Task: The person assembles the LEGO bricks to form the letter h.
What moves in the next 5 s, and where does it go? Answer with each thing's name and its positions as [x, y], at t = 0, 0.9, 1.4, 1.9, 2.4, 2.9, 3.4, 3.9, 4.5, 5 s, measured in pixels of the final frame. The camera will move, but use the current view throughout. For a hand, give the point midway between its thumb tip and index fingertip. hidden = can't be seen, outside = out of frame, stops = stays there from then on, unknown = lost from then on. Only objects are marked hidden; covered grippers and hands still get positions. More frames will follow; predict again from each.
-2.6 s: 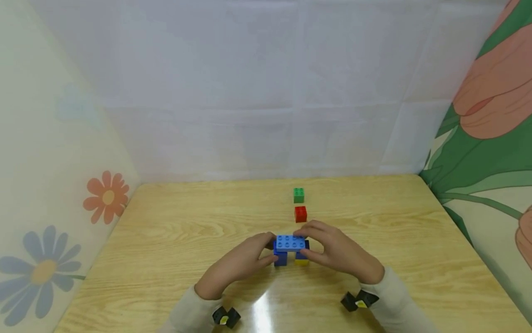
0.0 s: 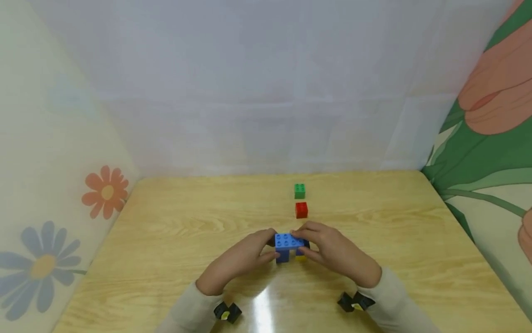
red LEGO brick: [302, 210] [302, 210] [302, 210] [302, 210] [302, 210] [300, 211] [300, 212] [293, 215] [284, 232] [283, 236]
right hand: [276, 242] [277, 240] [282, 228] [289, 211] [286, 207] [286, 208] [286, 209] [281, 211] [271, 229] [269, 232]

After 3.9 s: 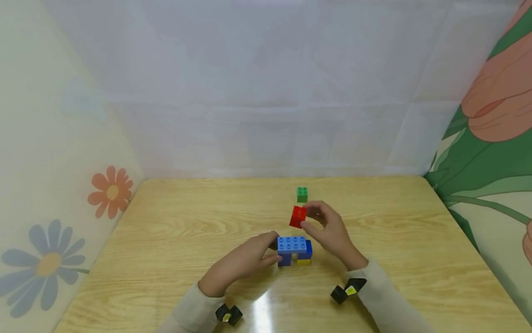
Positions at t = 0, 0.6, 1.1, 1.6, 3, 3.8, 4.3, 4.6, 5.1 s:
red LEGO brick: [298, 217] [289, 234] [287, 238] stops
right hand: [285, 214] [275, 231] [273, 234] [270, 235] [269, 237] [273, 236] [297, 205] stops

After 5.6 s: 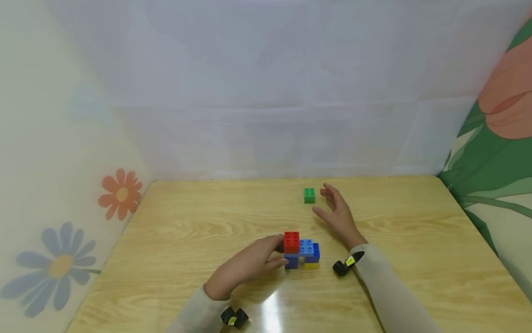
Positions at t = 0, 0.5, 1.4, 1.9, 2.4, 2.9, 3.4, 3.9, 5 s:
green LEGO brick: [309, 195] [309, 195] [309, 197] [318, 201] [320, 200] [300, 220] [294, 232] stops
right hand: [302, 195] [296, 193] [295, 196] [304, 199] [308, 197] [288, 216] [280, 229] [278, 231] [277, 233]

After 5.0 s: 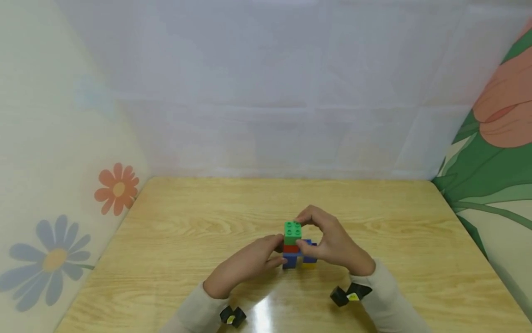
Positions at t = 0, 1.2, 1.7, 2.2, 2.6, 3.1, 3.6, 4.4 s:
light blue flat LEGO brick: [295, 254] [295, 254] [295, 254] [295, 254] [303, 251] [299, 232] [294, 220] [292, 221]
red LEGO brick: [290, 249] [290, 249] [290, 249] [290, 249] [292, 242] [291, 217] [286, 207] [285, 209]
green LEGO brick: [293, 233] [293, 233] [293, 232] [293, 232] [293, 224] [291, 200] [286, 193] [284, 198]
tall dark blue LEGO column: [289, 263] [289, 263] [289, 263] [289, 263] [291, 260] [290, 248] [286, 236] [286, 237]
blue and yellow LEGO column: [309, 261] [309, 261] [309, 261] [309, 261] [311, 259] [309, 248] [305, 237] [304, 236]
left hand: [272, 251] [269, 248] [256, 248] [263, 254] [265, 253] [265, 238] [265, 227] [265, 227]
right hand: [278, 232] [279, 230] [296, 237] [296, 249] [296, 246] [290, 233] [285, 224] [285, 224]

